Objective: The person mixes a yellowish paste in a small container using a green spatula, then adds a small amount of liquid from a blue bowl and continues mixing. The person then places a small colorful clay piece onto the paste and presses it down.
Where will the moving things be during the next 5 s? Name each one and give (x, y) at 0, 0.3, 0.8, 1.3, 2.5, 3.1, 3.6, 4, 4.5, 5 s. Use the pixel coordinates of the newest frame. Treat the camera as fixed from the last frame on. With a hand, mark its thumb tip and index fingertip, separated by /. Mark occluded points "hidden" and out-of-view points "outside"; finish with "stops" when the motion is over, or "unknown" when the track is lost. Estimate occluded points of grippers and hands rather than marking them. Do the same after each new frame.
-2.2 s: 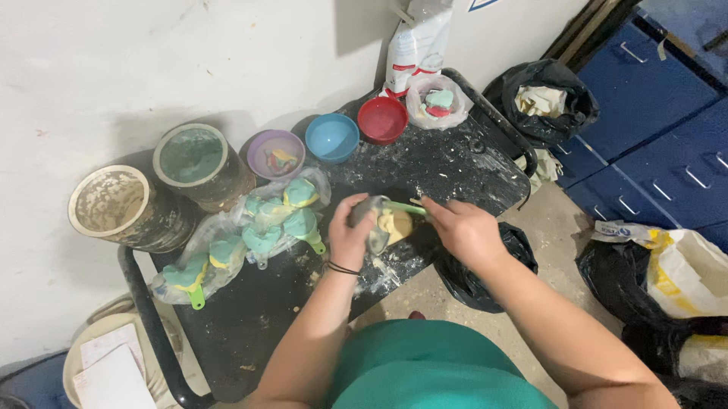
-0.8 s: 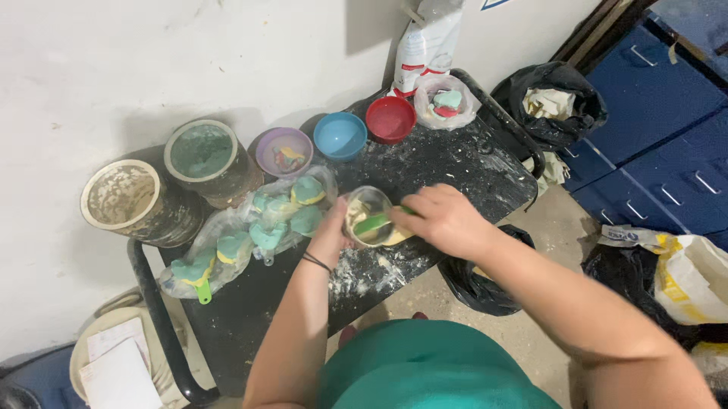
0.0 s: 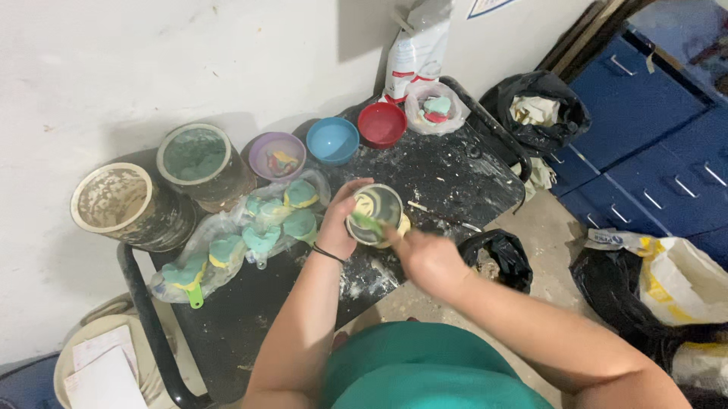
small grey mixing cup: (374, 215) (374, 213) (376, 209) (376, 207) (372, 207) (374, 213) (340, 210) (363, 217) (370, 217) (373, 212)
green spatula: (375, 227) (374, 229) (384, 202) (385, 199) (383, 220) (376, 243) (415, 218) (390, 215) (406, 209) (387, 257)
left hand: (357, 196)/(369, 182) (356, 193)/(368, 181) (363, 192)/(367, 179) (361, 185)/(368, 176) (371, 191)/(370, 177) (342, 211)/(356, 190) (311, 198)/(316, 193) (342, 200)/(346, 197) (376, 206)/(364, 190) (368, 216)/(358, 191)
right hand: (404, 249)/(389, 234) (402, 252)/(387, 236) (412, 224)/(399, 206) (409, 221)/(400, 206) (413, 234)/(401, 223) (385, 263)/(374, 256) (429, 234)/(421, 219) (414, 228)/(400, 213) (436, 218)/(421, 203) (406, 266)/(390, 261)

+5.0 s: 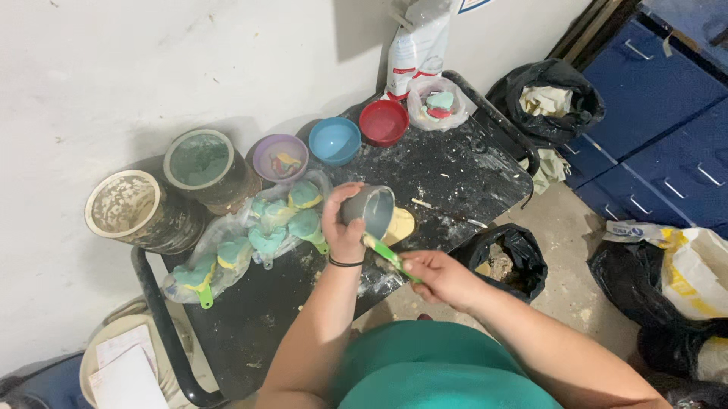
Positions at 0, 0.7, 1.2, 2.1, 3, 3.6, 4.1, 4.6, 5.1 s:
small grey mixing cup: (371, 211) (345, 237) (287, 263) (278, 268) stops
green spatula: (389, 256) (375, 236) (329, 258) (269, 261) (275, 262) stops
teal, pink and yellow dental cast: (284, 162) (284, 162) (284, 162) (284, 162) (284, 162) (277, 150) (270, 139) (275, 131) (295, 145)
left hand: (365, 216)/(357, 191) (323, 221)/(324, 215) (255, 257)/(264, 245) (255, 297)/(243, 290) (262, 309)/(257, 310) (253, 345)/(250, 336) (252, 347)/(253, 340) stops
right hand: (407, 264)/(392, 260) (398, 247)/(391, 237) (340, 278)/(332, 278) (298, 264)/(276, 260) (294, 188)/(286, 173) (269, 165)/(280, 166) (265, 139)/(269, 129) (276, 133)/(286, 122) (302, 135)/(298, 134)

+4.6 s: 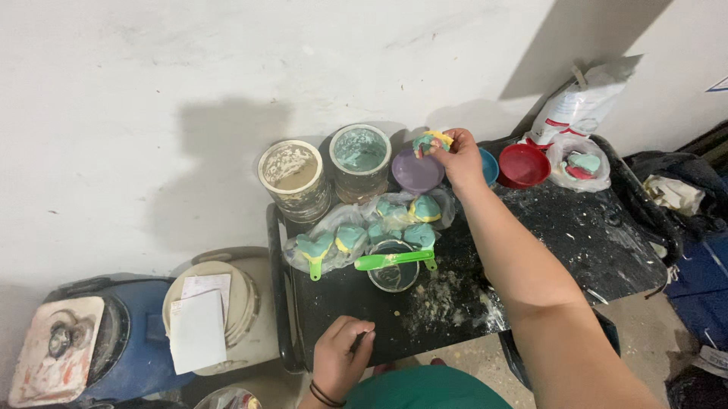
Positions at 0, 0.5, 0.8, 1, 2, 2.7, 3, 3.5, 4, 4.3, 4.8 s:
teal, pink and yellow dental cast: (432, 143) (442, 161) (523, 203) (591, 249) (644, 354) (514, 276) (500, 276) (511, 282) stops
black base mold with yellow paste: (501, 268) (501, 268) (501, 268) (501, 268) (510, 275) (507, 284) stops
left hand: (369, 331)/(373, 328) (363, 336)/(365, 331) (398, 326)/(399, 325) (435, 330)/(435, 330) (514, 301)/(506, 242) (495, 314)/(491, 251) (491, 313)/(490, 258) (493, 314)/(502, 277) (494, 307)/(501, 278) stops
right hand: (433, 145)/(446, 138) (455, 154)/(447, 152) (547, 201)/(536, 195) (607, 255)/(601, 232) (655, 366)/(667, 357) (524, 277)/(526, 267) (510, 275)/(510, 267) (531, 288)/(528, 280) (527, 289)/(524, 280) stops

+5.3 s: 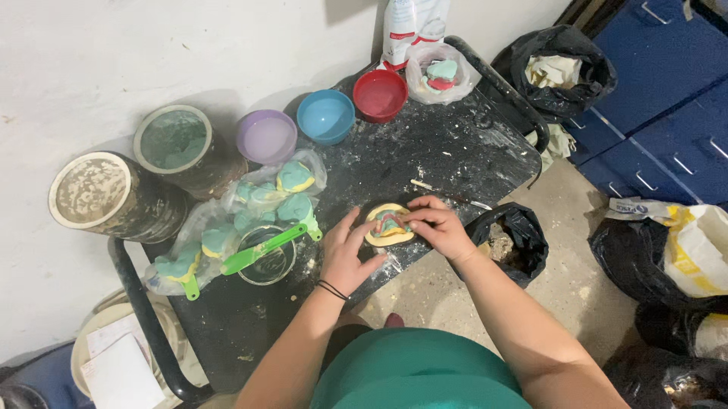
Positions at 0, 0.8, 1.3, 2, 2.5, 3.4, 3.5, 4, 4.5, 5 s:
left hand: (385, 256)/(374, 221) (383, 253)/(379, 224) (387, 257)/(360, 210) (396, 281)/(368, 193) (371, 255)/(354, 197) (385, 261)/(382, 236) (384, 261)/(382, 237) (382, 260)/(381, 237) (383, 261)/(382, 236) (386, 267)/(375, 227)
right hand: (409, 224)/(405, 217) (407, 226)/(403, 220) (418, 215)/(412, 191) (436, 211)/(428, 197) (424, 196)/(413, 185) (401, 221)/(411, 203) (400, 221)/(410, 203) (399, 225)/(410, 206) (399, 223)/(410, 204) (449, 203)/(450, 190)

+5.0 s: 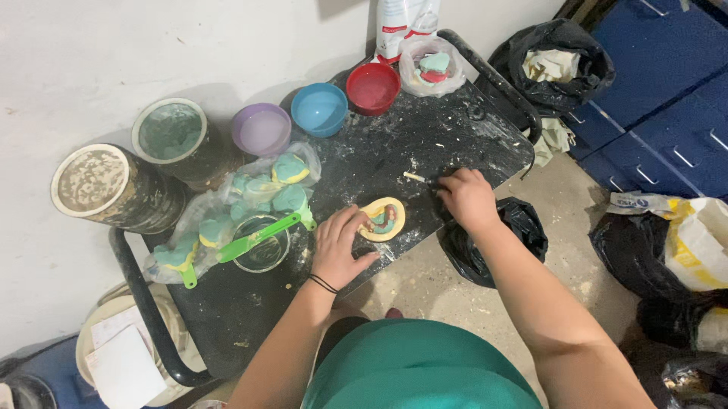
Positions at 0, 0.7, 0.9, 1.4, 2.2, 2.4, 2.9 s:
thin metal knife with dark handle: (439, 185) (428, 209) (426, 208) (426, 219) (409, 243) (399, 247) (345, 248)
left hand: (376, 255)/(365, 215) (374, 245)/(365, 193) (377, 241)/(363, 194) (383, 241)/(361, 193) (369, 265)/(354, 211) (332, 294)/(320, 240) (256, 277)/(217, 219)
right hand: (440, 193)/(442, 181) (432, 214)/(425, 204) (429, 213)/(421, 206) (430, 223)/(423, 217) (414, 250)/(410, 239) (401, 254)/(400, 243) (355, 253)/(352, 240)

